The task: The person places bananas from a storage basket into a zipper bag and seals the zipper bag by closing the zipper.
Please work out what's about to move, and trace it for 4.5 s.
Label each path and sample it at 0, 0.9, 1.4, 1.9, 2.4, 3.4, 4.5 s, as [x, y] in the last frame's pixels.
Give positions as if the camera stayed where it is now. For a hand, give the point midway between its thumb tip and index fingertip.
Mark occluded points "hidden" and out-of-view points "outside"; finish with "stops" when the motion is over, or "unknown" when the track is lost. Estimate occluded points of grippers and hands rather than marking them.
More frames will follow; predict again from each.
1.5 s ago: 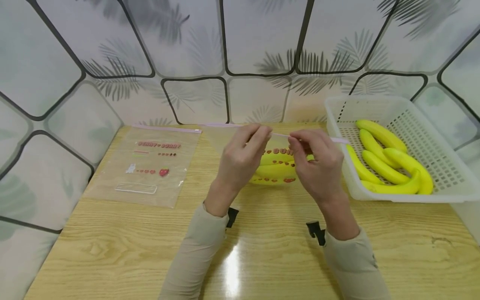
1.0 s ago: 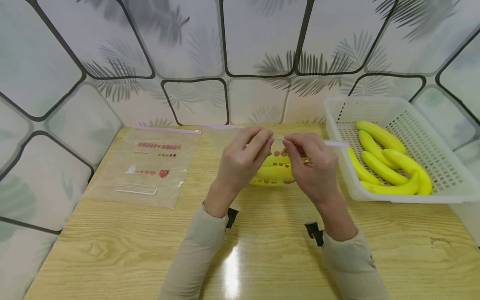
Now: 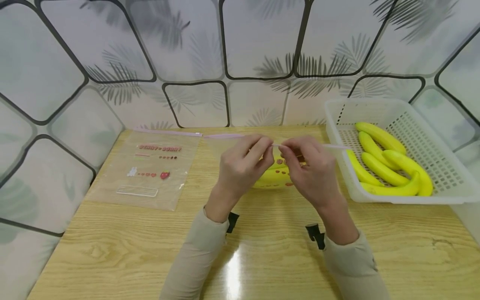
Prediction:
zipper bag filled with bananas: [274, 167] [274, 167] [273, 167] [273, 166] [273, 166] [273, 164] [276, 157]
left hand: [269, 144] [257, 141] [253, 139] [250, 137] [244, 136] [219, 130] [215, 122]
right hand: [281, 147] [283, 149] [283, 148] [283, 149] [283, 149] [285, 147] [329, 130]

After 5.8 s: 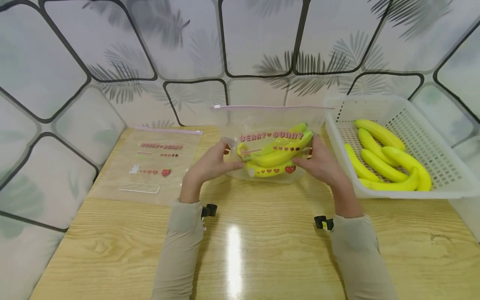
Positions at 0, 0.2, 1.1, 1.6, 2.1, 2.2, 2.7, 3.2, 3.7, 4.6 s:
zipper bag filled with bananas: [271, 146] [272, 143] [270, 130] [264, 129] [265, 134] [265, 138] [264, 149] stops
left hand: [240, 156] [239, 154] [240, 149] [239, 142] [237, 138] [237, 138] [240, 146] [240, 144] [253, 151] unknown
right hand: [297, 147] [297, 147] [296, 133] [288, 139] [292, 141] [292, 143] [292, 146] [292, 143] [278, 146] [276, 152]

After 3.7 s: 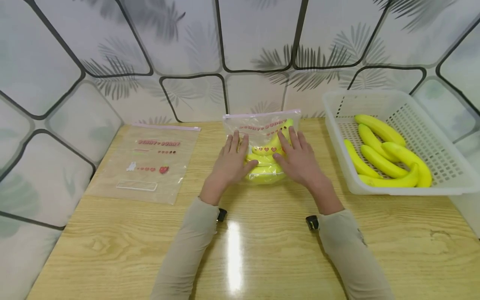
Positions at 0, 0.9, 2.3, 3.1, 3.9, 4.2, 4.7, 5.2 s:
empty clear zipper bag: [149, 162] [149, 162] [149, 162] [147, 162] [149, 164] [150, 165] [157, 168] [163, 165]
right hand: [277, 142] [275, 148] [255, 154] [183, 181] [173, 193] [172, 190] [173, 200] [178, 195]

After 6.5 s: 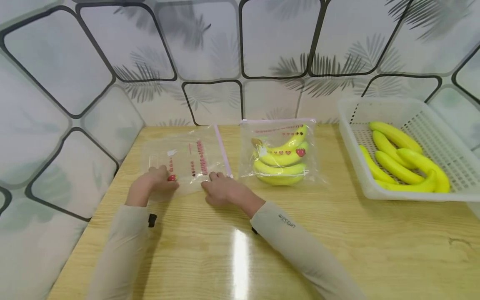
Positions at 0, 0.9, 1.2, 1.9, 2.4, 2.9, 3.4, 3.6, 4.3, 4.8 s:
empty clear zipper bag: [185, 161] [182, 157] [181, 158] [181, 158] [181, 158] [180, 156] [180, 156] [177, 157] [180, 153] [196, 152]
left hand: [171, 181] [166, 169] [165, 170] [176, 166] [204, 168] [211, 172] [207, 169] [207, 172] [209, 162] [221, 158]
right hand: [205, 190] [194, 198] [194, 197] [208, 187] [232, 171] [254, 151] [265, 147] [269, 147] [272, 147] [265, 151]

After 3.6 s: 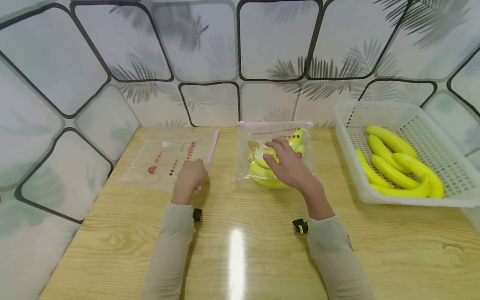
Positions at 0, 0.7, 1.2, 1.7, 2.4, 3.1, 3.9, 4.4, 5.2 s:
empty clear zipper bag: [173, 158] [176, 155] [192, 154] [216, 153] [223, 154] [228, 152] [229, 151] [230, 146] [230, 147]
left hand: [203, 174] [205, 164] [218, 160] [238, 164] [247, 171] [237, 161] [230, 159] [229, 152] [235, 157]

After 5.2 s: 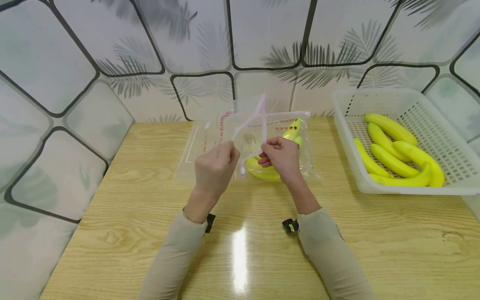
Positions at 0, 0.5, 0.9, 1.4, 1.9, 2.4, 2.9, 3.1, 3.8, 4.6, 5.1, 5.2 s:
empty clear zipper bag: [224, 141] [228, 148] [228, 145] [216, 136] [224, 146] [219, 146] [229, 146] stops
left hand: [228, 151] [219, 140] [220, 142] [230, 146] [205, 134] [199, 133] [213, 130] [224, 131] [224, 129] [231, 130] stops
right hand: [262, 145] [269, 141] [266, 140] [261, 143] [263, 141] [261, 141] [268, 140] [270, 141] [270, 141] [302, 134] [364, 136] [368, 143]

